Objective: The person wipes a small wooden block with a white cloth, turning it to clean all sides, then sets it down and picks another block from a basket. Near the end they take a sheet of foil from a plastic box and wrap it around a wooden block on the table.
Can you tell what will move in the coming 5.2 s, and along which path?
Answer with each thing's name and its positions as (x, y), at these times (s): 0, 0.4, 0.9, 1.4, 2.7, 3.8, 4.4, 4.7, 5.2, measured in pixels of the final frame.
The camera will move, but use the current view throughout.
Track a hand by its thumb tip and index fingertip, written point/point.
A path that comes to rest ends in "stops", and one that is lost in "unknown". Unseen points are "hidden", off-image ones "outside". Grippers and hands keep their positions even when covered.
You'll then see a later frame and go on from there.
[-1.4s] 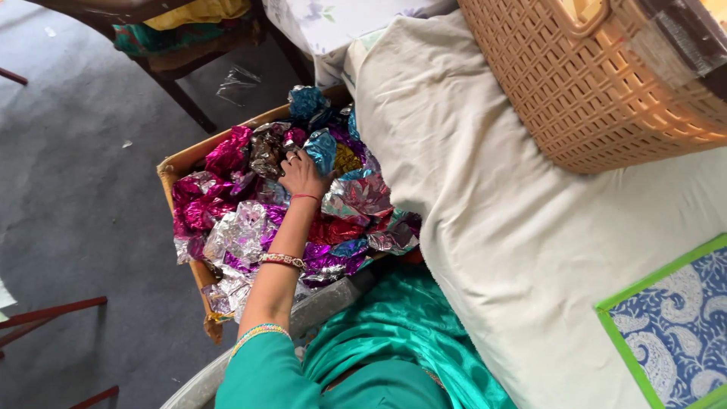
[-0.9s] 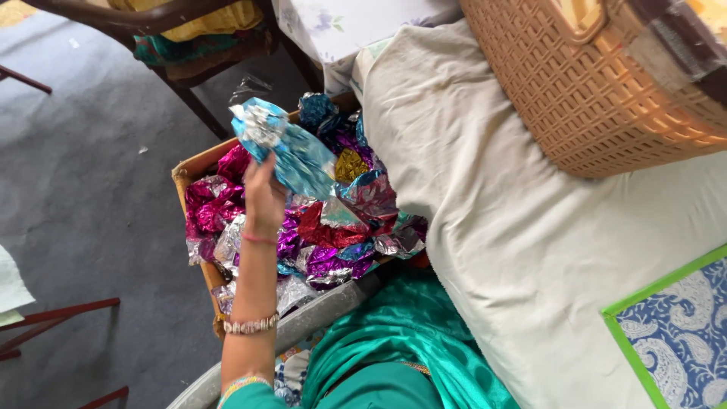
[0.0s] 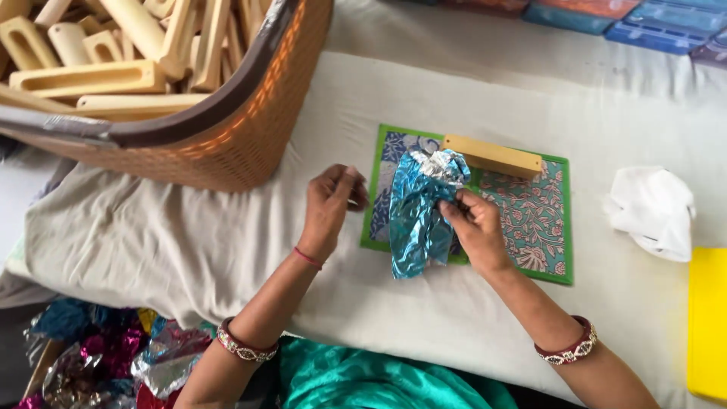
blue and silver foil sheet: (423, 208) (411, 227) (407, 208) (410, 230) (424, 205) (422, 226) (420, 210) (404, 203) (408, 197)
left hand: (359, 175)/(366, 186) (409, 181)/(398, 161) (354, 160)/(365, 159) (362, 177)/(384, 169) (349, 172)/(321, 175) (392, 211)/(361, 202) (338, 175)/(345, 166) (322, 155)/(315, 136) (318, 154)/(311, 149)
right hand: (437, 209)/(433, 207) (425, 213)/(430, 215) (443, 201)/(443, 203) (431, 207)/(426, 199) (486, 171)/(488, 172) (467, 184)/(474, 183) (494, 172)/(498, 174) (488, 178)/(491, 180) (489, 181)/(490, 182)

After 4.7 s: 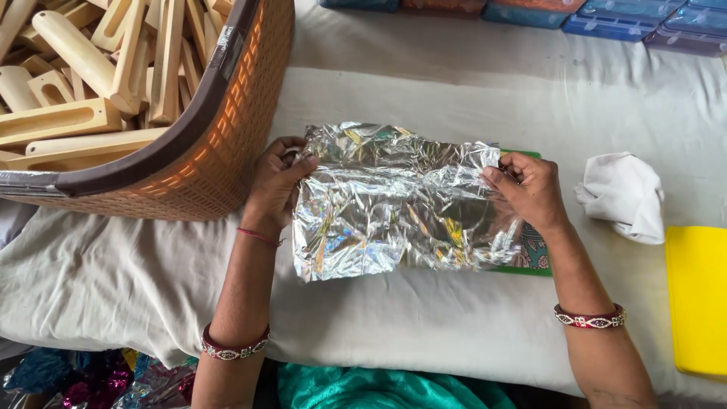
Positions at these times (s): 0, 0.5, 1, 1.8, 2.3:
blue and silver foil sheet: (403, 202) (407, 196) (402, 220) (411, 206) (416, 224)
left hand: (315, 162)/(307, 143) (311, 161)/(304, 156) (311, 177)/(321, 138) (316, 171)/(304, 124) (299, 178)/(310, 171)
right hand: (487, 170)/(491, 171) (489, 172)/(490, 173) (474, 186)/(471, 173) (498, 169)/(496, 165) (497, 183)/(492, 177)

